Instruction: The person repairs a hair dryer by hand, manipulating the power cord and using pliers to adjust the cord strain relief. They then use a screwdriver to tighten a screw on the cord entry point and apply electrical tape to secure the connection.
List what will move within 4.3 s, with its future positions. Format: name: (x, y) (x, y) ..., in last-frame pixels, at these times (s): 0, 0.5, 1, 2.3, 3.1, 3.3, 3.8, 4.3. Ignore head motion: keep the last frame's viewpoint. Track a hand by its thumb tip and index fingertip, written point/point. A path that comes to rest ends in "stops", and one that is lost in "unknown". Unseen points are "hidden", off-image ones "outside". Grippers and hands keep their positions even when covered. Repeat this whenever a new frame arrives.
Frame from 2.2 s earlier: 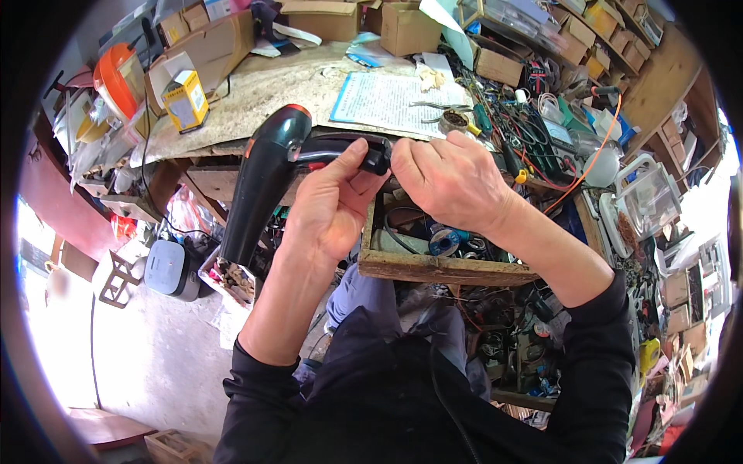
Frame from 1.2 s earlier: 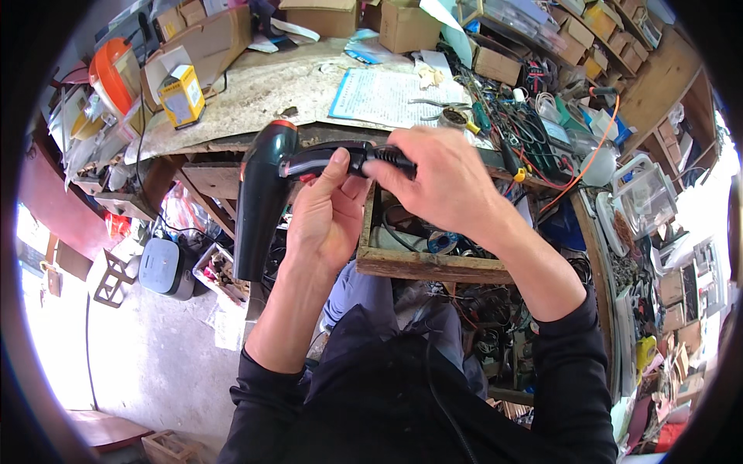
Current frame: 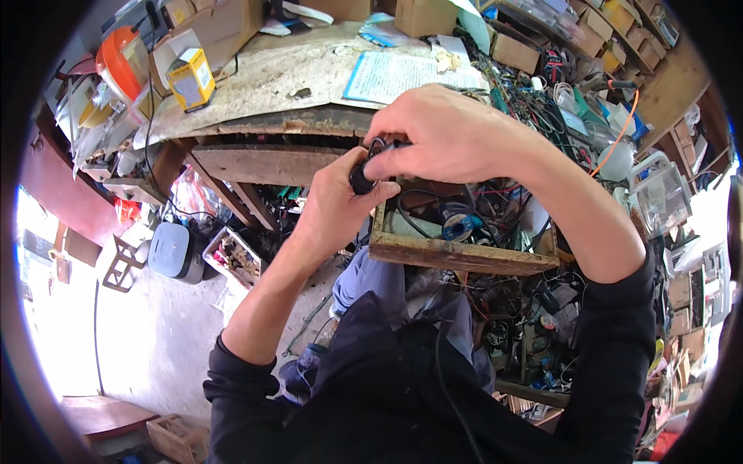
black and orange hair dryer with cord: (358, 180) (278, 246) (269, 264) (260, 277) (257, 278) (263, 270) (268, 265) (260, 275)
left hand: (387, 191)/(378, 170) (380, 212)/(372, 201) (384, 246)/(374, 228) (400, 272)/(394, 240) (391, 287)/(385, 258) (391, 283)/(382, 246) (385, 288)/(378, 248) (394, 309)/(406, 266)
right hand: (381, 171)/(396, 158) (379, 185)/(395, 202) (391, 220)/(399, 211) (409, 252)/(405, 235) (404, 260)/(408, 246) (391, 252)/(407, 247) (408, 262)/(421, 255) (418, 262)/(405, 249)

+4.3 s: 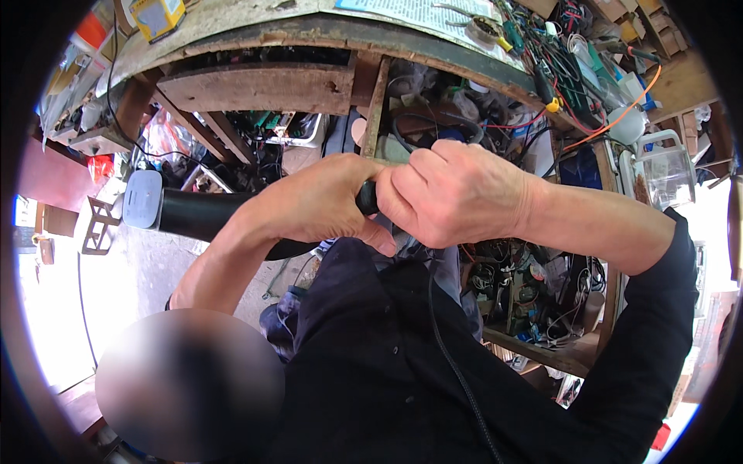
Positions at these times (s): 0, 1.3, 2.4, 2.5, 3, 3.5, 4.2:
black and orange hair dryer with cord: (226, 216) (243, 204) (236, 221) (229, 229) (287, 253) (290, 234) (253, 45)
left hand: (390, 253)/(404, 199) (386, 248)/(379, 207) (379, 228)/(373, 189) (384, 244)/(380, 204) (365, 256)/(367, 227) (367, 244)/(381, 198) (325, 160)/(343, 125)
right hand: (419, 196)/(406, 179) (403, 206)/(410, 190) (391, 198)/(395, 184) (406, 206)/(405, 187) (392, 198)/(392, 182) (385, 194)/(384, 159) (369, 120)/(382, 125)

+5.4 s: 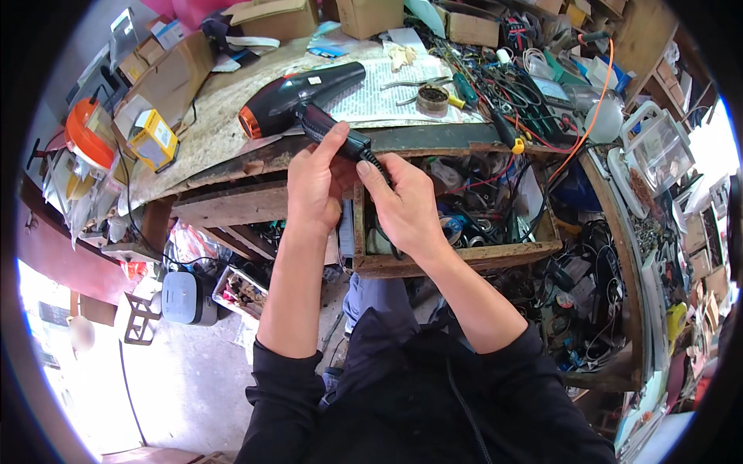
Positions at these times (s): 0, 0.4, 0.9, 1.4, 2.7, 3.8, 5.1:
black and orange hair dryer with cord: (301, 102) (296, 105) (296, 106) (295, 107) (301, 107) (298, 102) (284, 91)
left hand: (340, 128)/(346, 135) (339, 137)/(344, 138) (332, 143)/(340, 146) (340, 146)/(343, 145) (357, 140)/(354, 152) (347, 135)/(350, 150) (348, 127)/(340, 117)
right hand: (364, 167)/(368, 175) (366, 171)/(374, 178) (367, 177)/(372, 179) (371, 171)/(383, 175) (381, 178)/(388, 176) (367, 170)/(370, 172) (377, 144)/(386, 147)

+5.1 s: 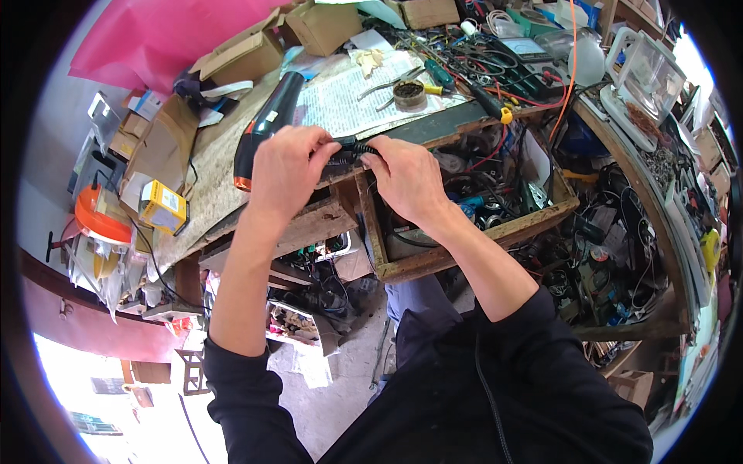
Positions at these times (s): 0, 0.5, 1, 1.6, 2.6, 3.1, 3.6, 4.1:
black and orange hair dryer with cord: (265, 133) (259, 133) (257, 145) (256, 148) (243, 164) (234, 166) (243, 168) (230, 164)
left hand: (334, 148)/(324, 141) (333, 141)/(322, 141) (335, 147)/(323, 150) (332, 154)/(323, 155) (322, 151)/(312, 154) (316, 159)/(304, 160) (309, 157)/(305, 169) (307, 154)/(310, 156)
right hand: (367, 155)/(377, 155) (366, 152)/(374, 146) (357, 164)/(370, 165) (364, 178)/(360, 164) (348, 159)/(354, 148) (339, 166)/(349, 169) (330, 170)/(338, 164) (337, 168)/(342, 160)

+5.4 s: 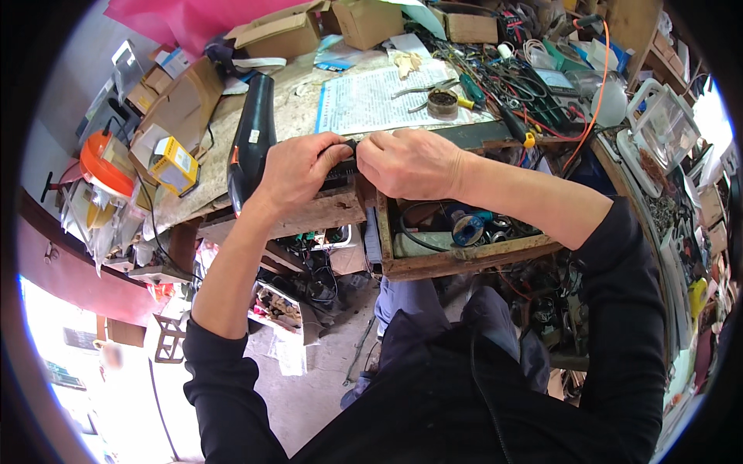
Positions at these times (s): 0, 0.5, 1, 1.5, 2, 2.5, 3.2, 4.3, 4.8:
black and orange hair dryer with cord: (252, 155) (249, 153) (240, 155) (238, 159) (231, 168) (234, 168) (242, 158) (242, 165) (243, 166)
left hand: (345, 151)/(340, 147) (337, 154)/(330, 146) (322, 157)/(322, 153) (324, 164)/(318, 152) (314, 161)/(307, 156) (316, 175)/(312, 159) (328, 162)/(328, 147) (329, 167)/(333, 154) (334, 166)/(335, 156)
right hand: (378, 171)/(379, 162) (368, 161)/(369, 149) (363, 166)/(360, 156) (357, 170)/(362, 167) (331, 161)/(336, 155) (329, 166)/(339, 161) (346, 156)/(350, 152) (366, 166)/(359, 146) (370, 178)/(368, 169)

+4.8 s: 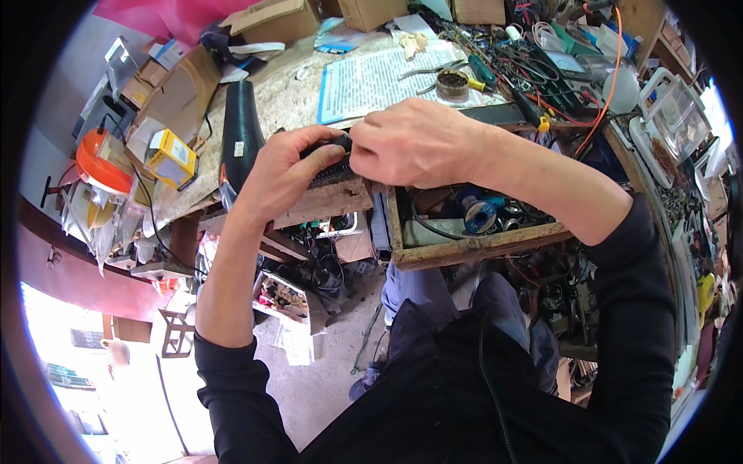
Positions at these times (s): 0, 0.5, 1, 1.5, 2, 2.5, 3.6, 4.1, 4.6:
black and orange hair dryer with cord: (241, 154) (240, 157) (241, 153) (243, 156) (255, 154) (256, 156) (250, 153) stops
small yellow-handled screwdriver: (475, 85) (475, 85) (475, 85) (475, 85) (469, 82) (509, 64) (407, 155) (380, 144) (375, 139)
left hand: (339, 151)/(340, 140) (335, 146)/(333, 134) (338, 141)/(336, 133) (340, 128)/(331, 133) (359, 139)/(345, 140) (362, 146)/(349, 144) (349, 152)/(343, 140) (354, 144)/(345, 138) (357, 140)/(349, 135)
right hand: (379, 163)/(376, 153) (362, 140)/(364, 128) (365, 138)/(364, 128) (482, 73)/(486, 77) (482, 89)/(481, 85) (513, 57)/(500, 53) (400, 155)/(398, 154) (402, 160)/(403, 157) (393, 163)/(396, 165)

